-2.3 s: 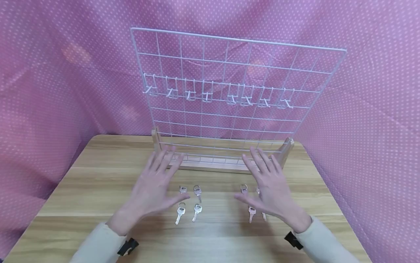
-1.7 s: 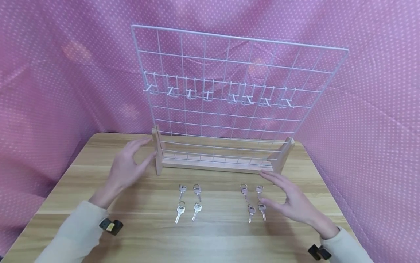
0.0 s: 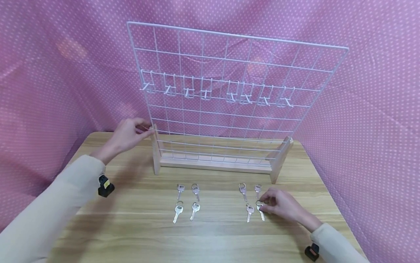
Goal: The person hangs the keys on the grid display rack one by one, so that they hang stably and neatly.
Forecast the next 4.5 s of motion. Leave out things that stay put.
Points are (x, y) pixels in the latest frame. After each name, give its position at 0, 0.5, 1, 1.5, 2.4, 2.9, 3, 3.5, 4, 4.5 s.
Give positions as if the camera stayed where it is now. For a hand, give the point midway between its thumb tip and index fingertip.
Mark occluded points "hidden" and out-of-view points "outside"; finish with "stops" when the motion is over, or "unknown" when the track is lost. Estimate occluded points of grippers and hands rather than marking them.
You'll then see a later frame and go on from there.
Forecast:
silver key with ring: (261, 209) (260, 210) (259, 210) (262, 205) (271, 161) (283, 129) (285, 125) (290, 116) (286, 114) (282, 113)
right hand: (257, 204) (255, 205) (257, 205) (262, 201) (273, 159) (285, 127) (286, 122) (291, 109) (288, 106) (287, 111)

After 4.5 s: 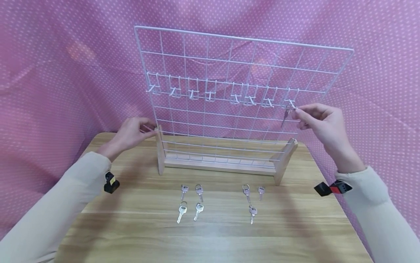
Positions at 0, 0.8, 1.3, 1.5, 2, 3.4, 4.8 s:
silver key with ring: (261, 193) (261, 193) (261, 193) (261, 193) (261, 193) (262, 187) (269, 133)
right hand: (291, 112) (276, 158) (268, 178) (266, 183) (261, 188) (262, 185) (273, 128)

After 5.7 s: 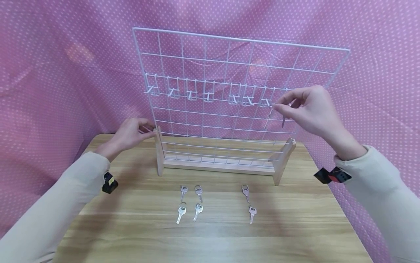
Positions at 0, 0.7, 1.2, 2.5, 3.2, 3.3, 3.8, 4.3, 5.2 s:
silver key with ring: (252, 213) (252, 213) (252, 213) (252, 213) (252, 213) (252, 213) (252, 213) (252, 211) (254, 168)
right hand: (273, 108) (270, 102) (278, 108) (259, 184) (251, 202) (249, 204) (248, 207) (250, 203) (256, 164)

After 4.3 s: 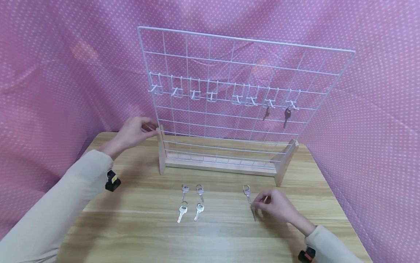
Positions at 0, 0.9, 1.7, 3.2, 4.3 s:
silver key with ring: (253, 211) (257, 169) (254, 128) (251, 109) (250, 110)
right hand: (252, 204) (258, 164) (255, 121) (254, 101) (266, 150)

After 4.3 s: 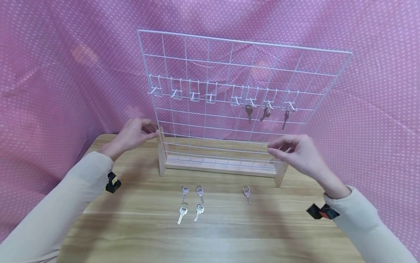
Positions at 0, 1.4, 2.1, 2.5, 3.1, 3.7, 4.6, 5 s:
silver key with ring: (247, 194) (247, 194) (248, 195) (248, 194) (240, 183) (239, 164) (240, 121) (235, 113)
right hand: (265, 151) (244, 188) (244, 189) (246, 187) (241, 179) (239, 157) (241, 111) (235, 103)

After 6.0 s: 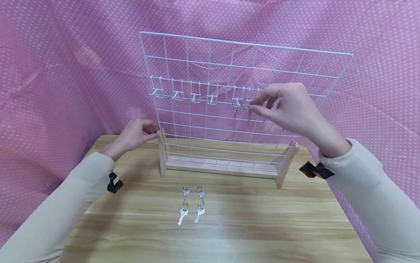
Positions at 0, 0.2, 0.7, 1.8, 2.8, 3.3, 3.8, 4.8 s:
left hand: (156, 132) (157, 132) (157, 133) (157, 132) (156, 142) (173, 179) (180, 202) (182, 208)
right hand: (248, 108) (259, 121) (286, 144) (294, 148) stops

